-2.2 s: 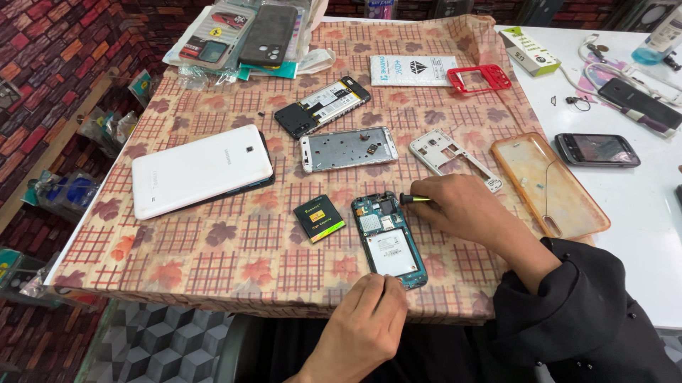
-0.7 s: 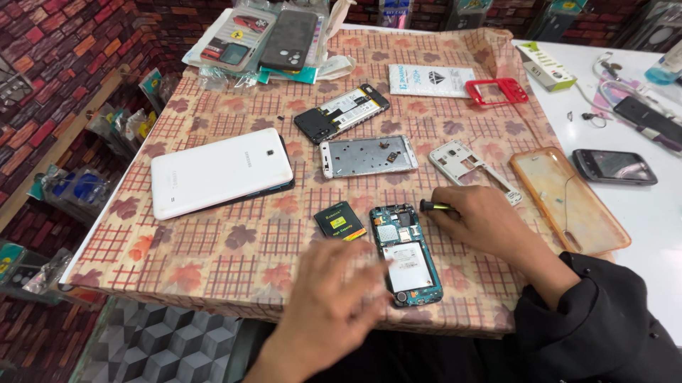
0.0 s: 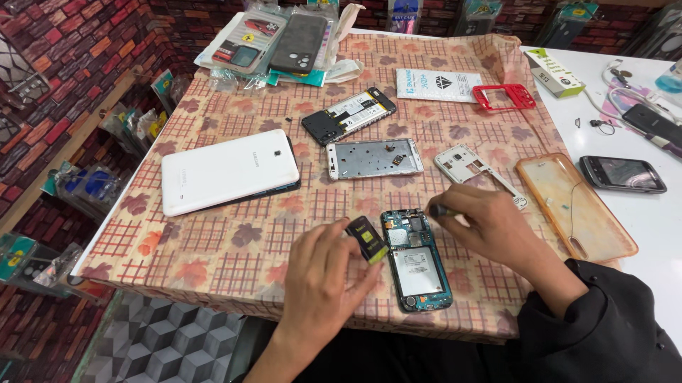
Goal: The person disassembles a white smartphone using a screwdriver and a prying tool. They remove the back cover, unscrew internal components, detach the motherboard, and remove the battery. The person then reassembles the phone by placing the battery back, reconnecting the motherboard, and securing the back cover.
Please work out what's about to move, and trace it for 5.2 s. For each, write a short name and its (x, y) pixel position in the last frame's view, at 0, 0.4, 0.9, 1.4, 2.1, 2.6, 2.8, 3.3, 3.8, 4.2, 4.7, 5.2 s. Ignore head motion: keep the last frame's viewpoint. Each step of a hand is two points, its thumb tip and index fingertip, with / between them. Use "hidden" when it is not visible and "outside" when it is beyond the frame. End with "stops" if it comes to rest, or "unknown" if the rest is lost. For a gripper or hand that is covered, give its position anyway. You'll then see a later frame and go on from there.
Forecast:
black phone battery with green-yellow label: (367, 239) (413, 269) (417, 259) (434, 272) (423, 279) (402, 265) (399, 270) (408, 275) (434, 210) (421, 240) (421, 279) (420, 280)
green and black screwdriver: (448, 212) (454, 235) (447, 227) (454, 222) (445, 237) (442, 240) (442, 232) (446, 231) (475, 190) (473, 215) (471, 243) (445, 264)
left hand: (379, 264)/(353, 248) (420, 307)/(387, 291) (406, 285)/(397, 270) (412, 296)/(418, 257) (404, 293)/(401, 268) (388, 272)/(377, 295) (386, 270)/(382, 297) (395, 276)/(383, 294) (392, 275)/(392, 262) (389, 274)/(389, 244) (407, 295)/(398, 233) (401, 287)/(403, 246)
right hand: (438, 218)/(433, 207) (429, 255)/(407, 216) (430, 249)/(417, 235) (433, 245)/(424, 244) (428, 261)/(415, 257) (428, 267)/(422, 262) (431, 267)/(404, 221) (427, 266)/(420, 251) (453, 201)/(437, 189) (440, 227)/(429, 221) (449, 263)/(435, 267) (430, 306)/(408, 276)

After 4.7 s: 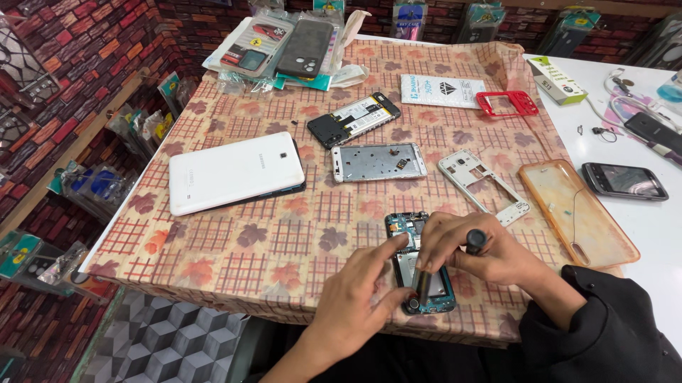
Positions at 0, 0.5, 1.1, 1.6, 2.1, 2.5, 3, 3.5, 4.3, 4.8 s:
black phone battery with green-yellow label: (423, 281) (422, 282) (424, 288) (423, 275) stops
green and black screwdriver: (473, 246) (448, 266) (441, 262) (436, 255) (437, 245) (438, 240) (439, 241) (454, 246) (445, 233) (490, 191)
left hand: (410, 296)/(401, 235) (404, 288)/(406, 247) (404, 302)/(402, 251) (409, 301)/(407, 252) (419, 299)/(406, 280) (416, 292)/(405, 276) (413, 298)/(411, 270) (429, 316)/(406, 271) (425, 318)/(424, 300) (422, 314)/(426, 303)
right hand: (451, 265)/(437, 269) (432, 307)/(411, 278) (440, 317)/(419, 281) (439, 302)/(410, 252) (438, 297)/(411, 235) (435, 291)/(418, 232) (437, 302)/(418, 236) (462, 295)/(426, 235) (447, 263)/(430, 227) (471, 204)/(486, 185)

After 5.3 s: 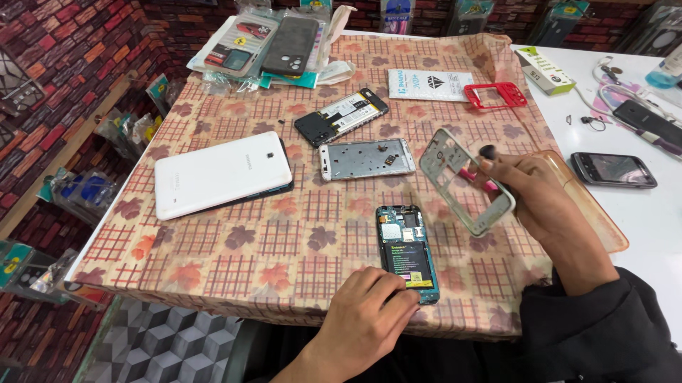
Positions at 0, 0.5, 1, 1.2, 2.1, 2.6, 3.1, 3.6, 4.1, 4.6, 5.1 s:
opened smartphone with teal circuit board: (407, 254) (406, 257) (407, 259) (407, 258) (407, 256) (406, 257) (410, 262) (410, 268) (413, 269) (399, 259) (422, 218)
black phone battery with green-yellow label: (409, 265) (409, 265) (409, 265) (409, 265) (409, 265) (409, 265) (408, 273) (407, 280) (412, 280) (399, 275) (416, 236)
white plastic phone back frame: (467, 182) (422, 229) (417, 241) (416, 240) (414, 246) (410, 254) (410, 262) (409, 267) (413, 268) (399, 259) (421, 218)
green and black screwdriver: (494, 159) (443, 223) (441, 221) (438, 220) (430, 218) (426, 218) (427, 214) (429, 214) (435, 212) (423, 212) (467, 180)
left hand: (412, 312)/(413, 299) (417, 316)/(404, 252) (417, 312)/(415, 259) (418, 311)/(418, 266) (416, 311)/(410, 253) (409, 318)/(395, 284) (398, 324)/(392, 293) (405, 325)/(385, 287) (407, 324)/(388, 289) (389, 278)/(358, 208) (417, 189)/(422, 184)
right hand: (491, 164)/(478, 174) (423, 252)/(437, 243) (434, 228)/(415, 190) (428, 229)/(412, 193) (421, 234)/(401, 184) (416, 243)/(399, 204) (417, 252)/(406, 201) (419, 258)/(416, 214) (425, 259)/(417, 214) (409, 237)/(397, 196) (454, 181)/(444, 188)

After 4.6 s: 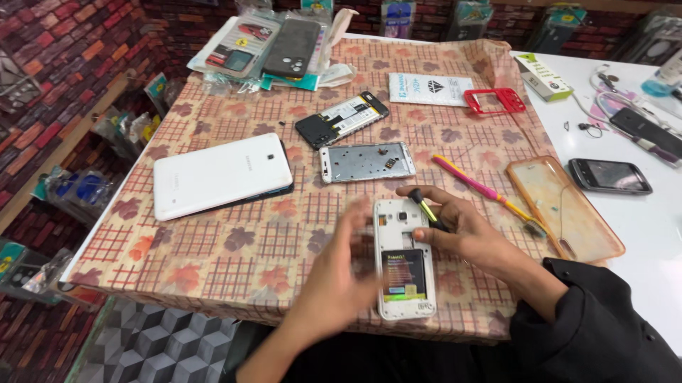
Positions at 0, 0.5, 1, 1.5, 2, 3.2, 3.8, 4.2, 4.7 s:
opened smartphone with teal circuit board: (404, 259) (427, 218) (421, 208) (421, 168) (423, 169) (424, 164) (414, 169) (411, 175) (410, 178)
black phone battery with green-yellow label: (404, 274) (422, 236) (417, 227) (422, 181) (423, 176) (422, 179) (415, 187) (410, 193) (409, 193)
white plastic phone back frame: (404, 259) (427, 218) (421, 208) (421, 166) (423, 168) (424, 163) (414, 168) (411, 175) (410, 178)
green and black screwdriver: (428, 212) (473, 180) (465, 184) (453, 187) (454, 185) (451, 191) (444, 197) (437, 207) (442, 196)
left hand: (394, 277)/(363, 207) (423, 188)/(427, 183) (412, 177)/(418, 174) (415, 195)/(410, 177) (418, 192)/(416, 183) (416, 198)/(418, 187) (390, 158)/(396, 163) (392, 160)/(391, 172) (389, 162)/(394, 171)
right hand: (414, 236)/(402, 195) (460, 181)/(449, 188) (442, 198)/(439, 197) (431, 200)/(428, 187) (446, 191)/(440, 202) (434, 205)/(424, 197) (427, 211)/(416, 207) (420, 221)/(409, 214) (421, 214)/(419, 205)

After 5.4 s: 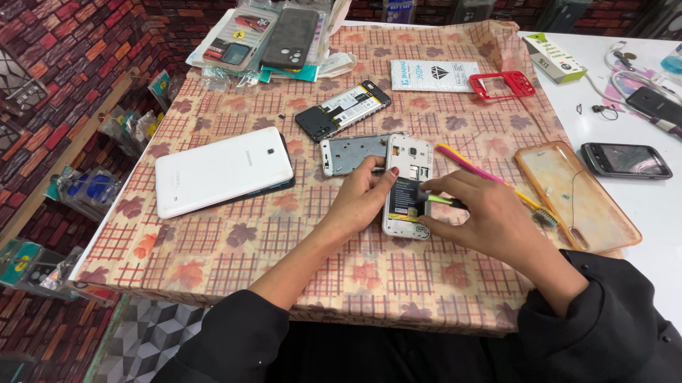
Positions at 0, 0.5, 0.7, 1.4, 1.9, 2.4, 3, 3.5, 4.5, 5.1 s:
opened smartphone with teal circuit board: (408, 187) (403, 186) (406, 184) (415, 205) (413, 198) (418, 208) stops
black phone battery with green-yellow label: (406, 200) (406, 199) (405, 196) (416, 212) (414, 209) (416, 215) (417, 217) (400, 159) (282, 169) (282, 169)
white plastic phone back frame: (408, 186) (403, 185) (406, 183) (417, 203) (414, 197) (438, 173) (448, 172) (448, 160) (444, 164) (448, 166)
green and black screwdriver: (441, 200) (427, 235) (421, 231) (443, 225) (433, 237) (473, 217) (480, 212) (487, 205) stops
left hand: (395, 171)/(395, 168) (397, 171)/(391, 171) (398, 177)/(395, 174) (408, 186)/(407, 187) (392, 179)/(400, 173) (402, 187)/(391, 191) (424, 238)/(423, 200) (378, 140)/(391, 145) (394, 191)/(383, 172) (428, 268)/(399, 232)
right hand: (425, 222)/(427, 187) (427, 242)/(413, 187) (435, 220)/(411, 186) (440, 242)/(418, 188) (422, 255)/(410, 195) (452, 187)/(450, 173) (459, 189)/(460, 171) (471, 180)/(464, 159) (460, 178)/(454, 162) (464, 181)/(458, 162)

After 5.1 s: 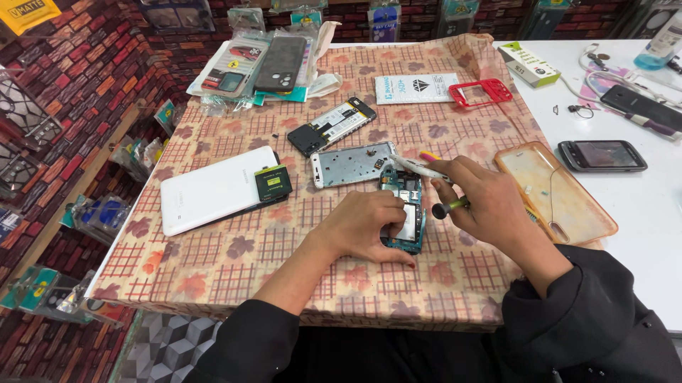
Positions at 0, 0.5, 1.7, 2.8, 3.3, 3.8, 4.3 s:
white plastic phone back frame: (421, 169) (421, 170) (422, 173) (397, 193) (396, 206) (392, 211) (398, 217)
green and black screwdriver: (455, 205) (455, 206) (452, 207) (421, 241) (414, 265) (413, 260) (430, 186)
left hand: (410, 267)/(382, 235) (408, 270)/(383, 235) (403, 266)/(385, 234) (371, 173)/(369, 167) (374, 178)/(370, 162) (377, 184)/(371, 162) (388, 203)/(377, 168)
right hand: (436, 183)/(429, 165) (437, 185)/(430, 167) (433, 190)/(428, 170) (405, 228)/(388, 205) (397, 258)/(378, 232) (406, 265)/(388, 232) (415, 203)/(420, 182)

